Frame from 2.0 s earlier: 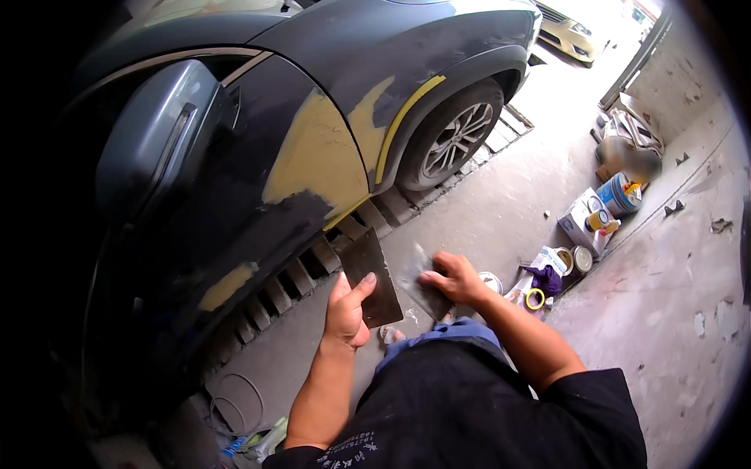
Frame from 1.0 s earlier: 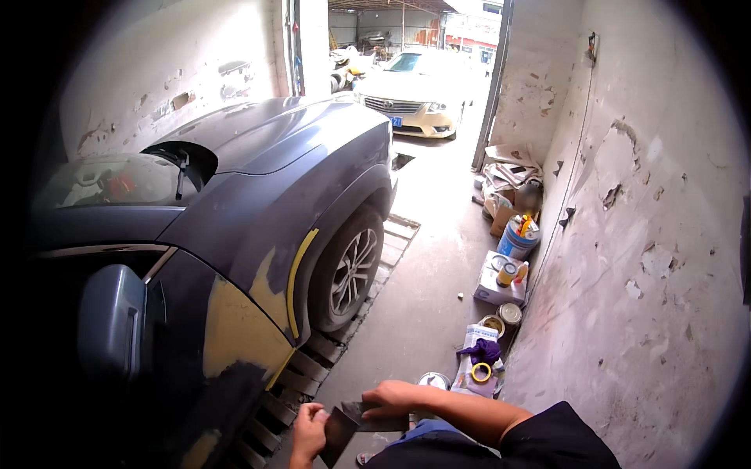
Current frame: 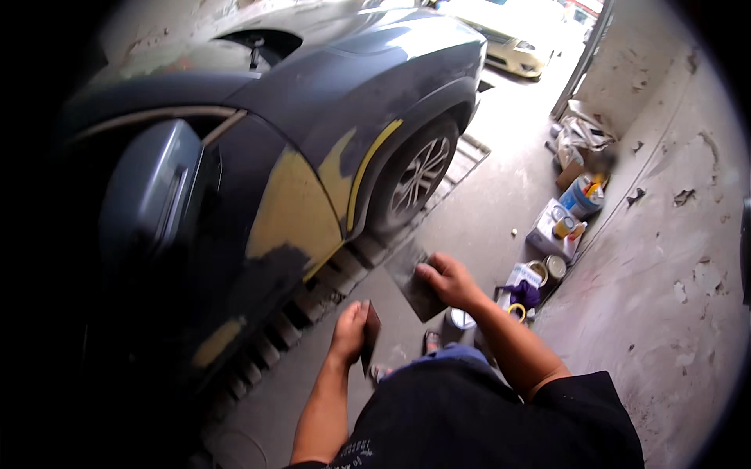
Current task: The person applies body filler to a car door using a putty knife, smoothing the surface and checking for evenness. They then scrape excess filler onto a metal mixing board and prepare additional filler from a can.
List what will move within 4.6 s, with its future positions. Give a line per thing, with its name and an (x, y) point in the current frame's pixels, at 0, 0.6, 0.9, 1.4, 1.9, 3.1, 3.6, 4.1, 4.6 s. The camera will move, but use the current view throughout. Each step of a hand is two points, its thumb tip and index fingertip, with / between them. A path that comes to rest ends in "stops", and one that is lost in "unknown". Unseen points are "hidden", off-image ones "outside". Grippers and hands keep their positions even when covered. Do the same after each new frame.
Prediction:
dark rectangular metal scraper: (370, 337) (370, 334) (333, 315) (372, 338) (366, 326) (391, 307) (393, 311) (393, 292) (401, 309)
smudged gray metal scraper: (417, 281) (398, 302) (398, 310) (396, 321) (381, 296) (354, 317) (357, 319) (363, 334) (362, 331)
left hand: (366, 306)/(369, 318) (380, 303)/(381, 313) (336, 286)/(347, 285) (375, 303)/(375, 305) (351, 298)/(357, 298) (363, 312)/(358, 294) (362, 318)/(355, 297) (366, 325)/(360, 308) (355, 319)/(355, 310)
right hand: (418, 272)/(429, 276) (399, 293)/(411, 294) (397, 304)/(405, 299) (409, 293)/(405, 290) (379, 360)/(372, 315) (386, 311)/(389, 285) (389, 309)/(391, 279) (390, 296)/(390, 264) (400, 309)/(389, 279)

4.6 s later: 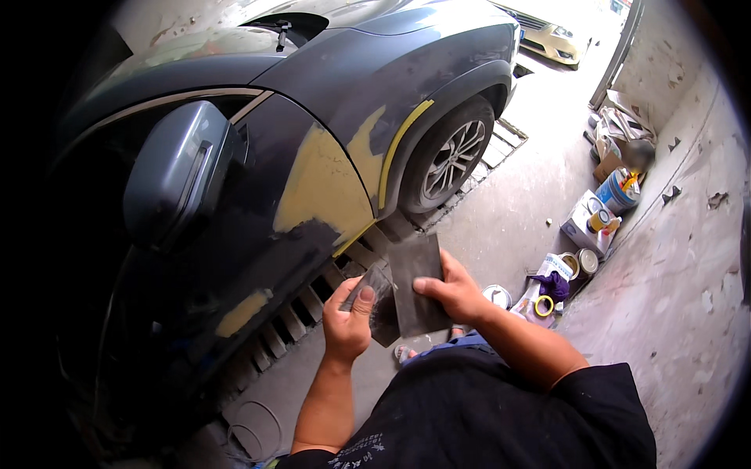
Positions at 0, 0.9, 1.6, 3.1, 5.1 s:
dark rectangular metal scraper: (419, 284) (411, 291) (415, 268) (384, 265) (416, 243)
smudged gray metal scraper: (377, 303) (372, 291) (404, 322) (389, 320) (381, 290)
left hand: (370, 289)/(373, 281) (371, 284)/(380, 286) (392, 292)/(391, 300) (396, 301)/(392, 292) (358, 268)/(368, 257)
right hand: (417, 283)/(409, 252) (413, 292)/(414, 264) (414, 269)/(417, 237) (389, 289)/(395, 281) (413, 247)/(422, 238)

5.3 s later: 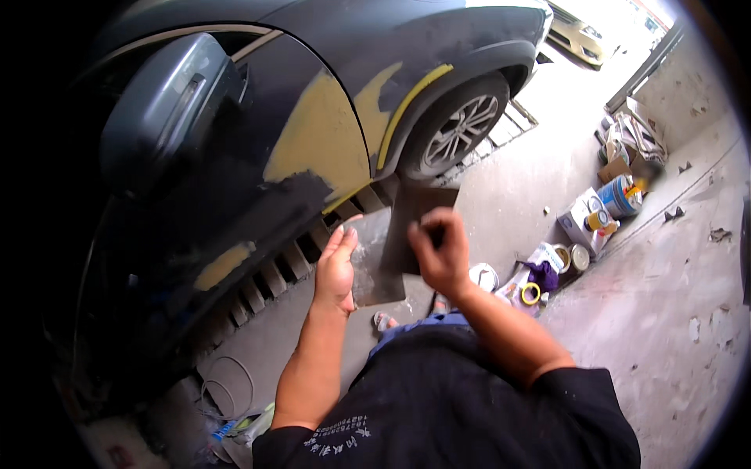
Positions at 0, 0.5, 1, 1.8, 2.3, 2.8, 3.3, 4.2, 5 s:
dark rectangular metal scraper: (419, 229) (414, 264) (394, 260) (389, 233) (439, 208) (417, 203) (406, 198) (435, 194) (407, 244)
smudged gray metal scraper: (373, 258) (355, 238) (354, 228) (359, 244) (369, 269) (389, 283) (393, 282) (381, 276) (376, 271)
left hand: (350, 230)/(362, 219) (328, 213)/(340, 200) (321, 207)/(327, 188) (342, 236)/(334, 208) (355, 246)/(358, 250) (375, 248)/(380, 247) (375, 246)/(380, 247) (370, 253)/(373, 253) (364, 248)/(366, 250)
right hand: (412, 230)/(426, 222) (407, 268)/(420, 260) (391, 256)/(398, 258) (389, 252)/(398, 245) (438, 215)/(447, 197) (407, 212)/(435, 166) (395, 214)/(403, 177) (440, 211)/(435, 202) (400, 252)/(420, 255)

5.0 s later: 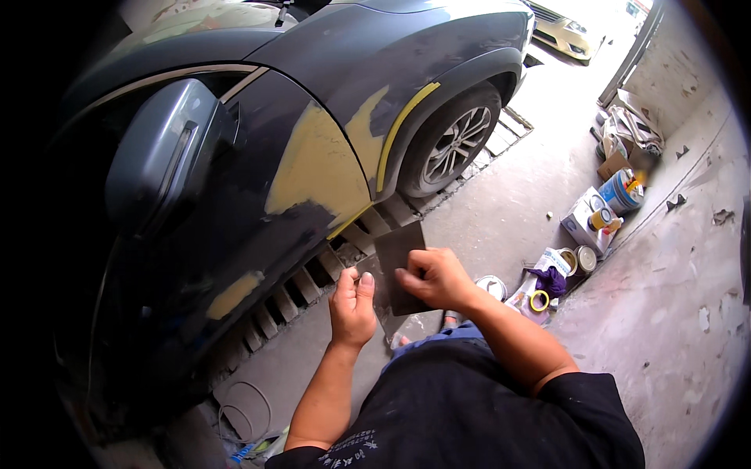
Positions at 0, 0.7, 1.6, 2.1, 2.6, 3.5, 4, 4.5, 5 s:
dark rectangular metal scraper: (405, 267) (429, 240) (405, 302) (424, 263) (421, 281) (396, 306) (396, 320) (394, 294) (399, 280)
smudged gray metal scraper: (378, 295) (367, 289) (372, 281) (372, 290) (375, 266) (359, 278) (361, 277) (365, 269) (366, 263)
left hand: (364, 275)/(367, 276) (341, 269)/(345, 271) (369, 259)/(360, 266) (366, 276)/(357, 270) (337, 288)/(336, 281) (338, 271)/(363, 253) (339, 267)/(365, 251) (342, 262)/(368, 248) (342, 257)/(372, 246)
right hand: (399, 276)/(418, 277) (429, 240)/(432, 221) (395, 305)/(405, 298) (421, 256)/(424, 264) (418, 267)/(420, 277) (400, 306)/(399, 272) (394, 318)/(394, 290) (396, 301)/(393, 273) (401, 278)/(398, 248)

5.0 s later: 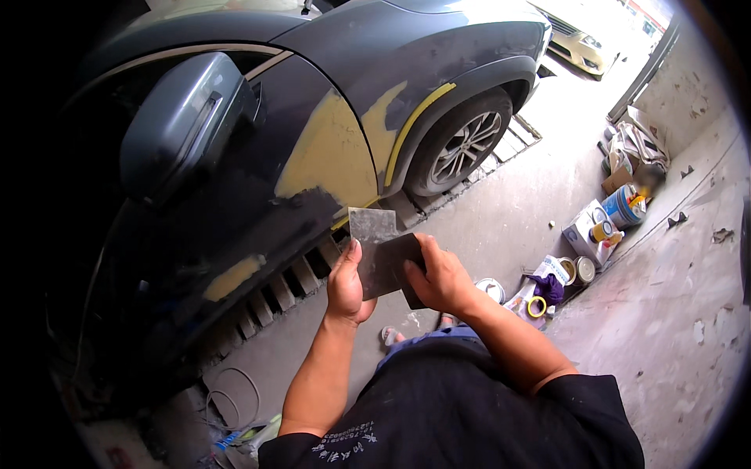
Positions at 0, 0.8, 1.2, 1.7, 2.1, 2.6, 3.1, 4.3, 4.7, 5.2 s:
dark rectangular metal scraper: (406, 267) (402, 267) (388, 300) (401, 261) (396, 256) (393, 236) (409, 263) (402, 263) (392, 256) (381, 260)
smudged gray metal scraper: (374, 249) (371, 253) (367, 257) (363, 245) (359, 244) (375, 272) (353, 261) (371, 283) (379, 298) (386, 315)
left hand: (351, 240)/(381, 232) (347, 243)/(378, 235) (346, 247)/(373, 237) (367, 255)/(373, 239) (367, 255)/(367, 241) (380, 271)/(382, 258) (356, 265)/(360, 253) (380, 275)/(375, 256) (372, 276)/(379, 266) (390, 290)/(394, 286)
right hand: (408, 266)/(407, 236) (405, 264)/(411, 236) (391, 302)/(393, 269) (404, 253)/(415, 227) (398, 249)/(408, 223) (394, 233)/(405, 200) (408, 252)/(421, 225) (400, 260)/(416, 229) (392, 259)/(398, 223) (387, 268)/(384, 233)

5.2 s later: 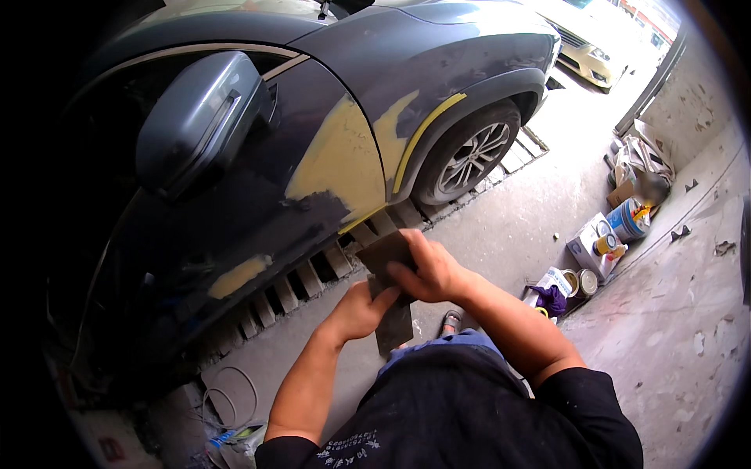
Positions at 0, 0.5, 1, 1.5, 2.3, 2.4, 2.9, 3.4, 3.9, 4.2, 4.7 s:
dark rectangular metal scraper: (390, 263) (422, 241) (419, 289) (407, 281) (375, 296) (375, 294) (371, 278) (373, 269) (369, 266) (368, 266) (373, 261)
smudged gray metal scraper: (392, 317) (380, 289) (374, 288) (379, 283) (376, 270) (375, 270) (379, 284) (382, 298) (378, 300) (376, 299) (375, 295)
left hand: (397, 292)/(401, 289) (375, 277)/(378, 261) (370, 272)/(368, 259) (373, 266)/(365, 256) (347, 260)/(378, 244) (344, 260)/(378, 245) (338, 257)/(382, 246) (343, 257)/(387, 248) (341, 261)/(385, 253) stops
right hand: (395, 270)/(393, 236) (425, 247)/(429, 221) (428, 275)/(431, 251) (400, 271)/(404, 271) (391, 291)/(382, 269) (388, 290)/(379, 266) (378, 284)/(374, 260) (377, 269)/(374, 247) (372, 268)/(371, 246) (376, 273)/(372, 250) (381, 264)/(377, 244)

